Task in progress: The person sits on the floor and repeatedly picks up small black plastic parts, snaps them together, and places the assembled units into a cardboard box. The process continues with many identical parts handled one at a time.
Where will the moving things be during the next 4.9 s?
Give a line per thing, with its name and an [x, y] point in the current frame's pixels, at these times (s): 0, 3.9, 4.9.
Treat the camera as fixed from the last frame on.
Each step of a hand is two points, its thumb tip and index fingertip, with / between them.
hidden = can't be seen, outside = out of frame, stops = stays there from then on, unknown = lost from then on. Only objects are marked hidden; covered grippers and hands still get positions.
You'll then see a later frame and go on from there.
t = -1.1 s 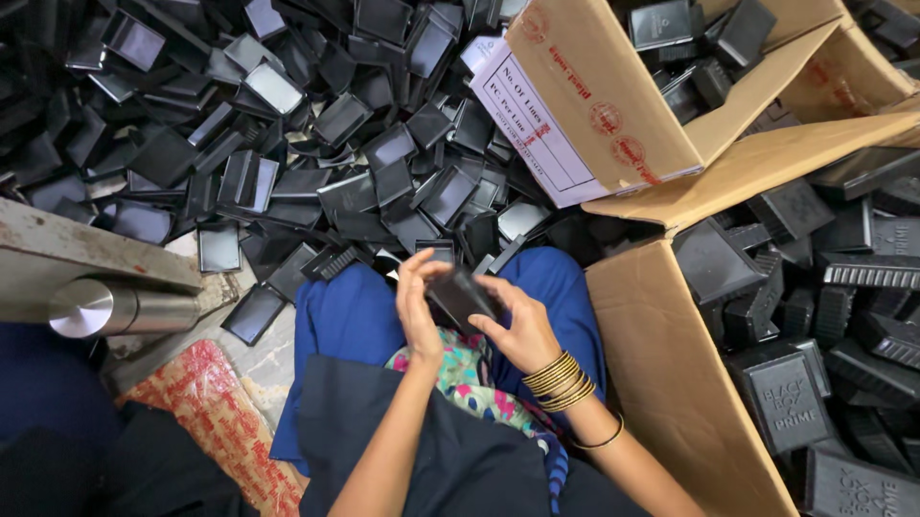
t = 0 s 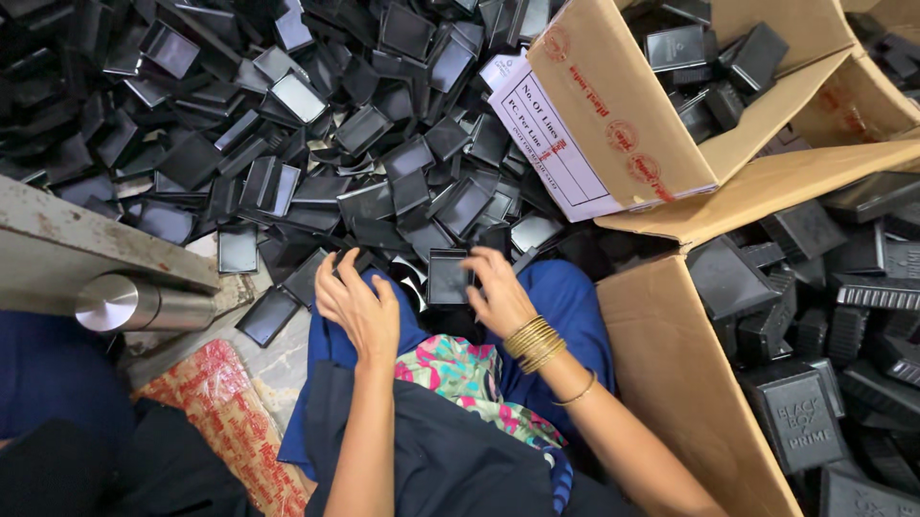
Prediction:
left hand: [384, 279]/[360, 252] [535, 289]/[529, 283] [446, 230]/[442, 222]
right hand: [474, 289]/[469, 261] [536, 357]/[543, 349] [506, 327]/[503, 316]

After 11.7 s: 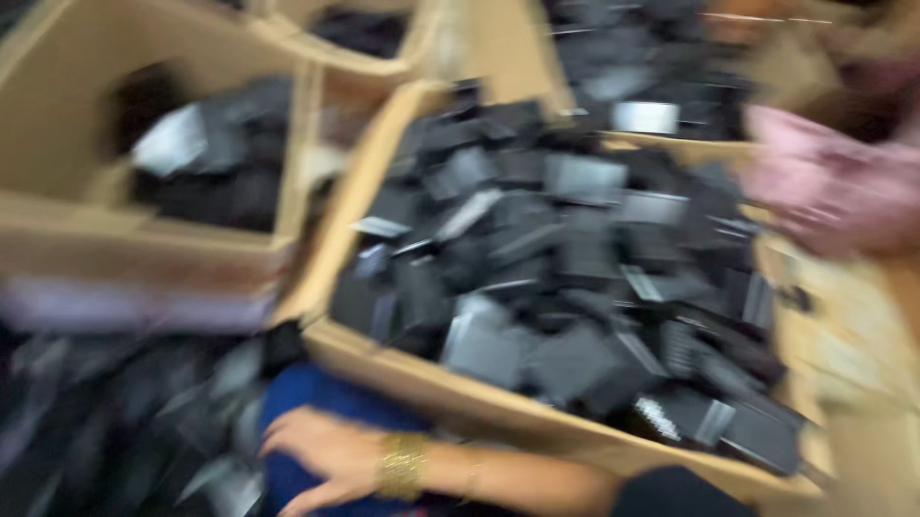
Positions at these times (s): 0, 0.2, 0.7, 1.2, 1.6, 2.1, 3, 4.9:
black plastic case half: hidden [294, 498] [325, 432] [319, 460] [301, 484] [303, 456] [270, 483] hidden
right hand: [293, 512]/[273, 451] outside/[283, 476] [342, 428]/[334, 423] [344, 441]/[327, 410] [300, 516]/[284, 464] [314, 510]/[318, 452] outside/[259, 433] [277, 466]/[264, 431]

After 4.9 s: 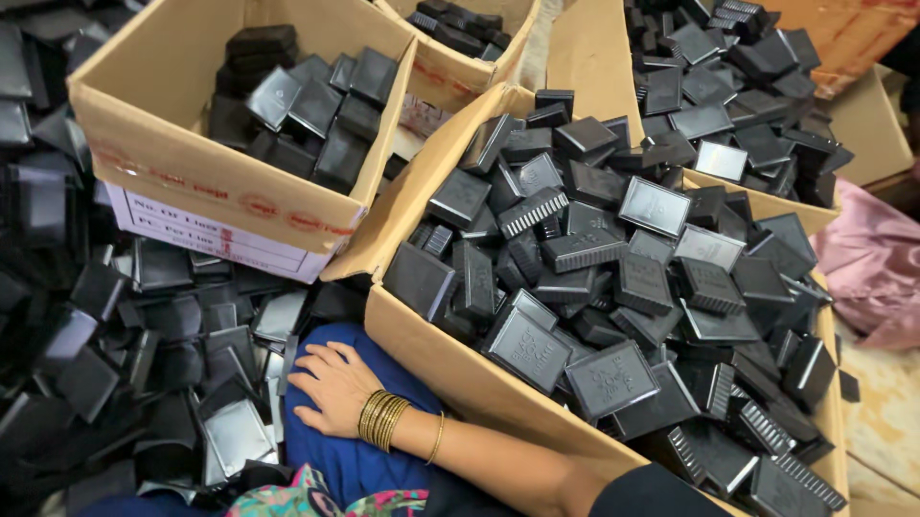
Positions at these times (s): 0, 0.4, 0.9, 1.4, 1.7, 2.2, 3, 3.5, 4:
black plastic case: hidden hidden hidden [54, 335] [75, 409] [264, 449] [240, 459] [234, 464] [235, 465]
right hand: [300, 415]/[294, 380] [300, 414]/[295, 381] [298, 402]/[289, 372] [289, 396]/[282, 375] [287, 393]/[282, 372] [286, 424]/[283, 426] [253, 457]/[255, 400] [255, 481]/[242, 422] [259, 481]/[249, 431]

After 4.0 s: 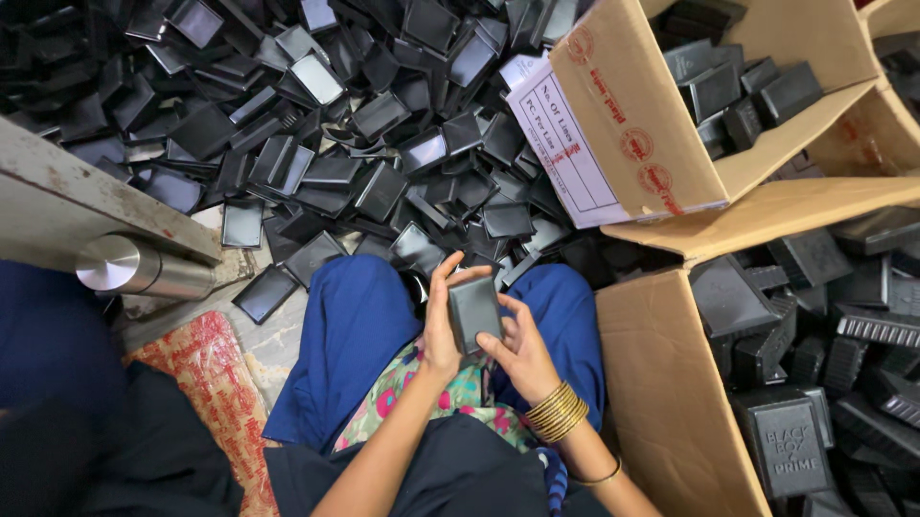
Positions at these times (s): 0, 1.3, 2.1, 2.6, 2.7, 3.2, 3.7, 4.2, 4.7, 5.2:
ribbed black plastic case: hidden hidden hidden hidden [390, 160] [440, 249] [387, 309] [394, 291] [433, 286] [433, 292]
left hand: [440, 280]/[459, 261] [321, 205]/[290, 213] [295, 132]/[249, 92] [355, 144]/[340, 113] [389, 165]/[379, 137] [434, 256]/[427, 231] [355, 284]/[388, 263] [353, 271]/[388, 248] [395, 271]/[418, 245] [399, 272]/[424, 247]
right hand: [476, 337]/[487, 299] [439, 324]/[468, 284] [504, 276]/[502, 254] [502, 268]/[496, 255] [503, 270]/[498, 257] [509, 284]/[506, 274] [470, 326]/[457, 299] [464, 329]/[437, 309] [437, 311]/[453, 255] [429, 319]/[443, 263]

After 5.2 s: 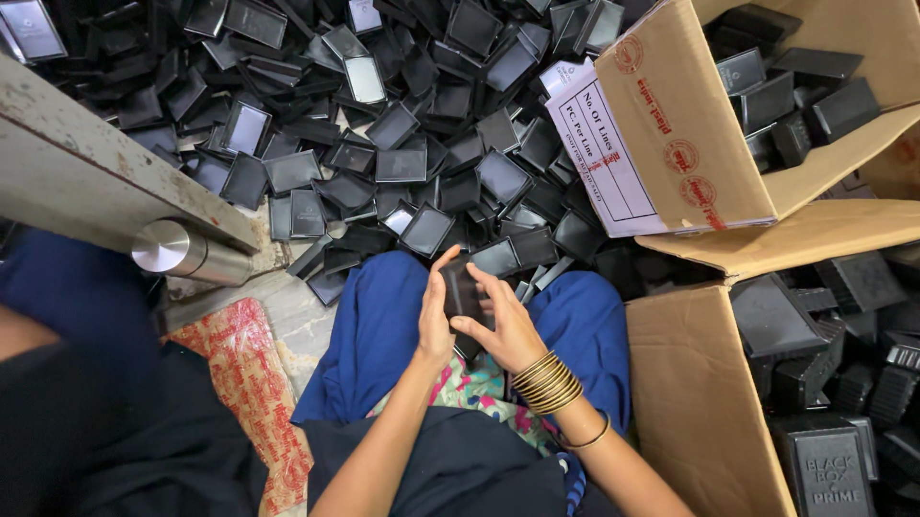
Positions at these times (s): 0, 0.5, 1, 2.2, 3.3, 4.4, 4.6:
ribbed black plastic case: [460, 293] [458, 327] [778, 77] [751, 35] stops
ribbed black plastic case: hidden hidden hidden [453, 239] [512, 305] [504, 326] [501, 333]
left hand: [431, 272]/[456, 248] [416, 274]/[433, 302] [420, 262]/[437, 265] [451, 250]/[462, 231] [499, 283]/[518, 267] [489, 290]/[490, 304] [476, 283]/[484, 303]
right hand: [458, 320]/[475, 265] [465, 351]/[469, 316] [647, 218]/[664, 170] [554, 283]/[557, 282] [569, 354]/[601, 324] [522, 358]/[529, 324] [506, 361]/[516, 343]

